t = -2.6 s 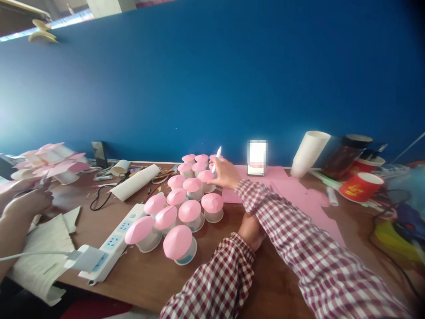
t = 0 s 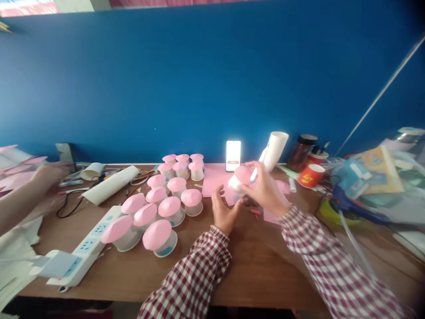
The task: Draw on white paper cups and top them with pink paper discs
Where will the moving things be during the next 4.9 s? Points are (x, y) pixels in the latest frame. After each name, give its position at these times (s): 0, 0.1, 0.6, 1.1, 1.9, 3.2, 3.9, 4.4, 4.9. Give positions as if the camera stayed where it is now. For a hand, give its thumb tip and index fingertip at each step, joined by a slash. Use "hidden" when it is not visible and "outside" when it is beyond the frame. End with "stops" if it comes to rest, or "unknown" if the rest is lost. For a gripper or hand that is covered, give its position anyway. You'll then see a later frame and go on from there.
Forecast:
white paper cup with pink disc top: (240, 180) (241, 190) (241, 193) (233, 189) (232, 192) stops
white marker with blue end: (258, 165) (260, 175) (275, 183) (265, 192) (258, 195) (262, 204) stops
left hand: (241, 200)/(225, 186) (248, 205)/(233, 187) (239, 195)/(241, 190) (226, 190)/(234, 185) (226, 190)/(235, 188) stops
right hand: (241, 183)/(246, 165) (244, 193)/(249, 175) (256, 193)/(261, 179) (250, 201)/(251, 190) (250, 203)/(247, 194) (251, 200)/(252, 201) stops

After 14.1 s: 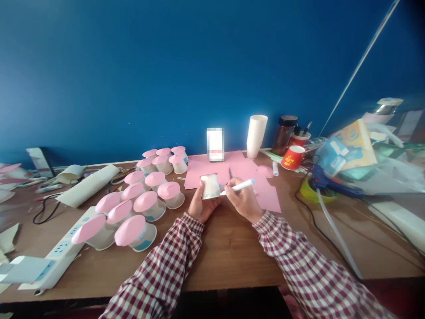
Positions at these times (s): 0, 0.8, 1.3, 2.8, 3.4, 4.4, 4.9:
white paper cup with pink disc top: (211, 186) (210, 186) (210, 186) (209, 185) (211, 185) (207, 192) (204, 194)
white marker with blue end: (238, 187) (238, 186) (239, 186) (226, 185) (232, 189) (226, 186) hidden
left hand: (203, 180)/(215, 180) (202, 180)/(215, 179) (201, 180)/(214, 179) (207, 182)/(211, 178) (211, 184)/(210, 180) (213, 196)/(202, 187) (206, 208)/(186, 187)
right hand: (226, 186)/(229, 192) (226, 186)/(229, 192) (226, 186)/(229, 192) (222, 189)/(221, 176) (226, 188)/(223, 179) (229, 186)/(226, 185) (220, 185)/(221, 182)

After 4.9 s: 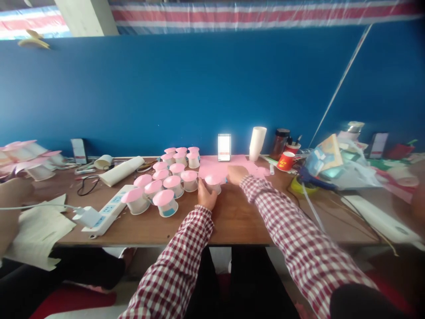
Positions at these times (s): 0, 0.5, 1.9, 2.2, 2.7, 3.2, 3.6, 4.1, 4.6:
white marker with blue end: hidden hidden (261, 174) (264, 173) (255, 176) (253, 179) (252, 179) (250, 180) (249, 180)
blue marker cap: hidden hidden (233, 179) (238, 185) stops
left hand: (217, 192)/(201, 176) (215, 193)/(201, 178) (233, 183)/(235, 180) (239, 188)/(241, 184) (239, 188)/(242, 184) (241, 189)/(244, 187) stops
right hand: (228, 176)/(229, 175) (225, 178)/(227, 179) (266, 166)/(262, 168) (281, 161)/(272, 166) (267, 163)/(263, 171) (262, 165)/(260, 172) (258, 165)/(257, 173) (258, 166)/(256, 173) (254, 168)/(254, 175)

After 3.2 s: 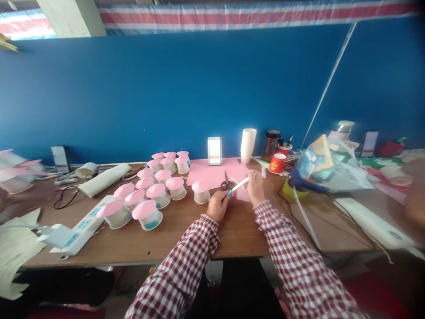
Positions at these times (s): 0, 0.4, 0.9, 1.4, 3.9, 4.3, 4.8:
white marker with blue end: (241, 184) (240, 184) (239, 186) (237, 187) (235, 176) (233, 175) (237, 171)
right hand: (250, 169)/(248, 177) (246, 170)/(246, 178) (246, 171)/(245, 178) (242, 173)/(242, 180) (239, 181)/(238, 176) (238, 182)/(237, 176) (238, 178)/(236, 175)

